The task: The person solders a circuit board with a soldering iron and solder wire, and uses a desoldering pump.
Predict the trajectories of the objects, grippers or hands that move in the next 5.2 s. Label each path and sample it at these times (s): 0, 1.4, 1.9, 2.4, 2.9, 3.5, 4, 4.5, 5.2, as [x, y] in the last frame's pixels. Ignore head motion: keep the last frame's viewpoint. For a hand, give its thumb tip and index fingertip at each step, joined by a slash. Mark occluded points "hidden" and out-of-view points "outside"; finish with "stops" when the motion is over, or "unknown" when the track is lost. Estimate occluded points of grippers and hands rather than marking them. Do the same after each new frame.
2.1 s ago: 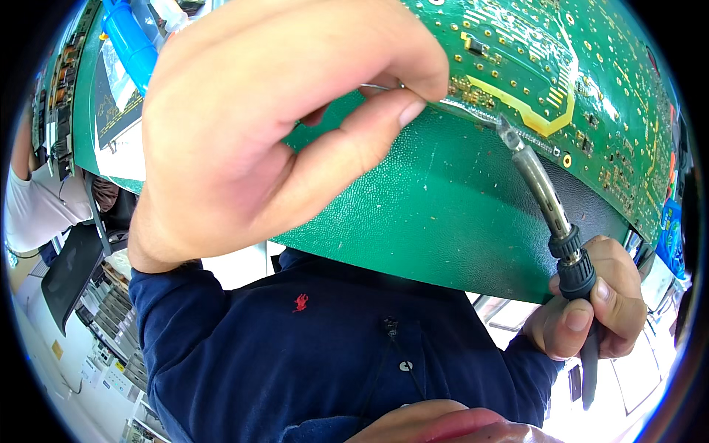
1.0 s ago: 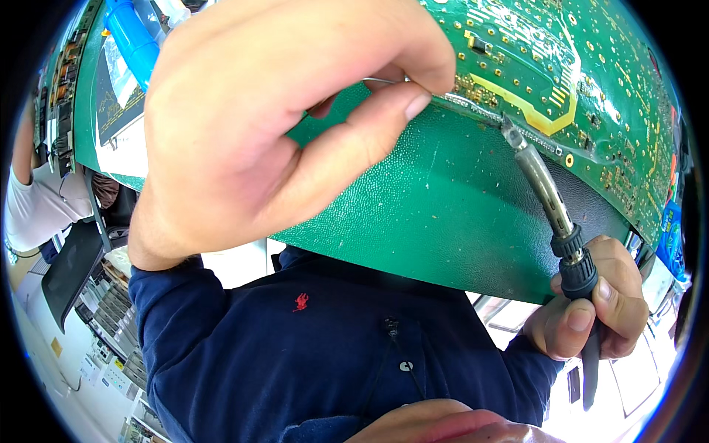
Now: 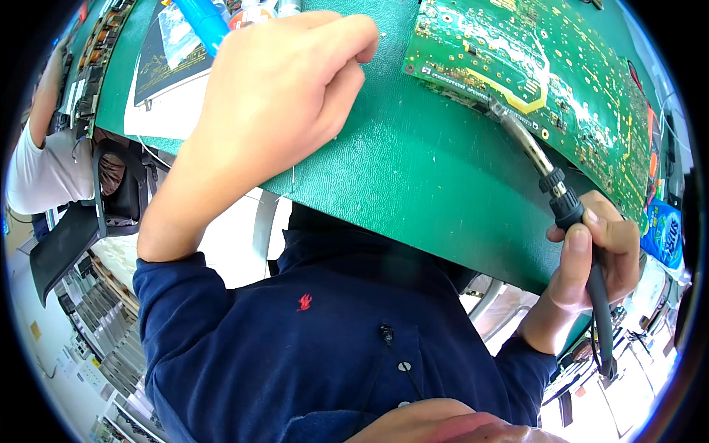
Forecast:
thin silver solder wire: [294, 175] [297, 102] [298, 103] [308, 93] [293, 132] stops
blue desoldering pump: [199, 16] [199, 16] [199, 16] [199, 16] [199, 16] outside [116, 36] [196, 40] [244, 26]
left hand: [353, 51]/[368, 48] [360, 75]/[360, 53] [355, 80]/[355, 59] [372, 82]/[361, 62] [221, 3]/outside outside/[181, 0] unknown
right hand: [575, 223]/[594, 220] [588, 240]/[605, 229] [582, 247]/[596, 231] [577, 235]/[600, 228] [577, 212]/[586, 224] [574, 201]/[582, 214] [575, 204]/[584, 215] [580, 206]/[586, 208] [584, 233]/[589, 219]

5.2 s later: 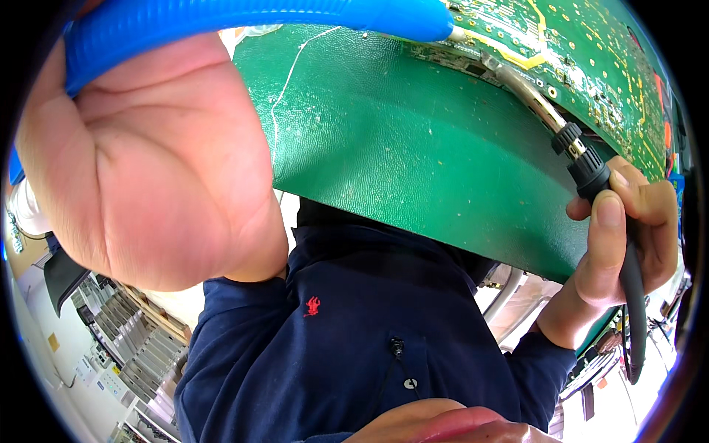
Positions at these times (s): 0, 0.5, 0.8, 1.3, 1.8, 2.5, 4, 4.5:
blue desoldering pump: [199, 11] [206, 16] [210, 13] [209, 8] [313, 3] outside [58, 127] [444, 177]
right hand: [611, 199]/[615, 184] [613, 198]/[617, 188] [613, 200]/[616, 185] [610, 193]/[613, 176] [608, 186]/[609, 180] [608, 181]/[607, 171] unknown

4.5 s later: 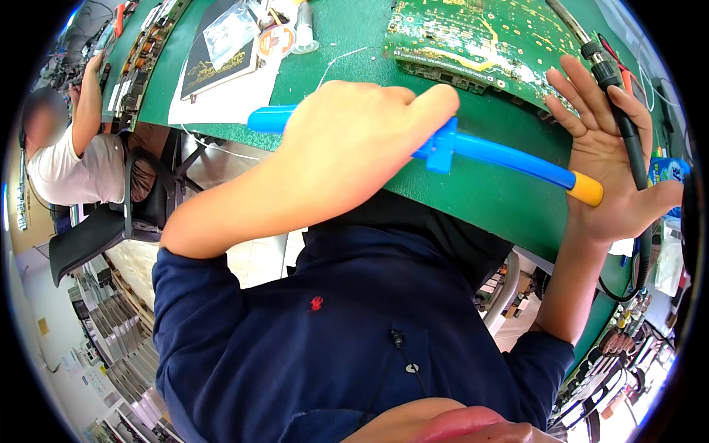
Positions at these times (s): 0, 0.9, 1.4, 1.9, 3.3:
black-handled soldering iron: [607, 78] [605, 83] [594, 74] [586, 68] [559, 133]
thin silver solder wire: [326, 72] [326, 72] [326, 72] [326, 72] [397, 45]
blue desoldering pump: [421, 142] [417, 101] [230, 31] [239, 23] [291, 1]
left hand: [400, 134]/[425, 112] [415, 93]/[429, 72] outside outside/[205, 3] [374, 56]/[381, 38]
right hand: [683, 195]/[613, 76] [653, 195]/[585, 85] [610, 116]/[577, 73] [589, 98]/[567, 68] [581, 143]/[574, 118]

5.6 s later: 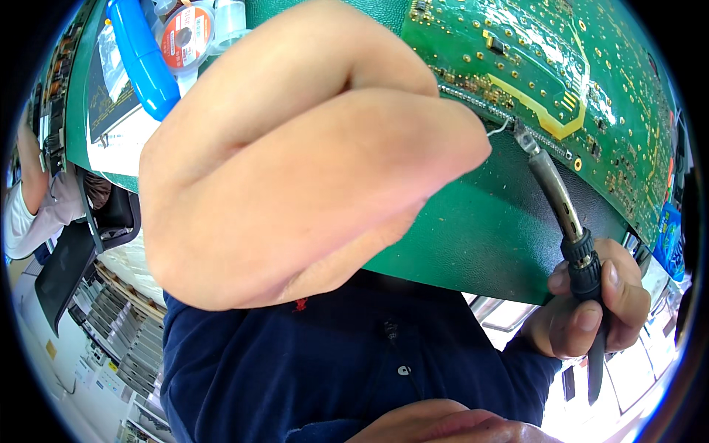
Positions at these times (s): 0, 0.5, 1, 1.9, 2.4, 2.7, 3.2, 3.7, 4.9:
right hand: [585, 315]/[616, 264] [589, 326]/[607, 266] [582, 322]/[621, 260] [584, 325]/[621, 255] [580, 322]/[618, 258] [585, 320]/[624, 259] [578, 316]/[620, 264] [577, 312]/[619, 265] [583, 328]/[606, 275]

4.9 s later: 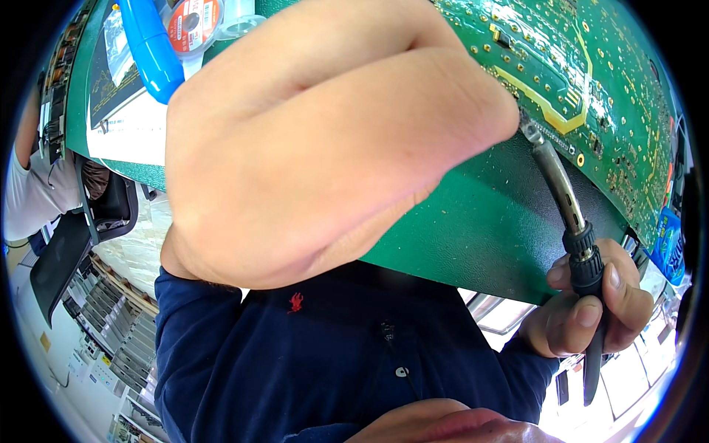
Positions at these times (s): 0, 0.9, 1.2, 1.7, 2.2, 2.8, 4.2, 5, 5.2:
black-handled soldering iron: [585, 266] [585, 267] [585, 266] [586, 266] [586, 267] [585, 266] [584, 261] [580, 230] [581, 224]
thin silver solder wire: hidden hidden hidden hidden hidden hidden [435, 81] [281, 216] [281, 216]
left hand: [400, 103]/[492, 106] [423, 96]/[507, 99] [424, 94]/[505, 95] [407, 100]/[488, 102] [399, 93]/[488, 96] [419, 92]/[499, 93] [336, 93]/[401, 79] [146, 135]/[124, 119] unknown
right hand: [590, 323]/[611, 272] [592, 315]/[610, 267] [589, 320]/[611, 272] [590, 319]/[609, 268] [593, 313]/[611, 266] [587, 319]/[611, 269] [580, 290]/[619, 262] [587, 247]/[598, 236] [588, 237]/[594, 228]

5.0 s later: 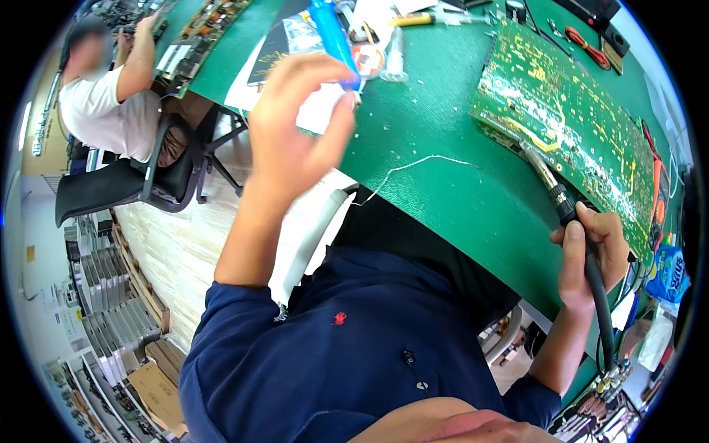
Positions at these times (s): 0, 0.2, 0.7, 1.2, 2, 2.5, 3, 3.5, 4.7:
black-handled soldering iron: [566, 210] [566, 206] [559, 207] [560, 204] [563, 204] [562, 204] [563, 202] [562, 201] [624, 214]
blue desoldering pump: [330, 29] [330, 29] [325, 30] [287, 11] [451, 60] [474, 71] [499, 84] [506, 102] [354, 64]
left hand: [346, 93]/[350, 76] [325, 13]/[288, 2] [332, 15]/[307, 26] outside outside outside outside outside [248, 80]/[304, 50]
right hand: [574, 222]/[579, 212] [573, 216]/[575, 207] [569, 215]/[573, 211] [568, 216]/[573, 210] [570, 212]/[575, 209] [570, 213]/[575, 210] [571, 211]/[575, 208] [573, 213]/[572, 203] [634, 241]/[640, 205]

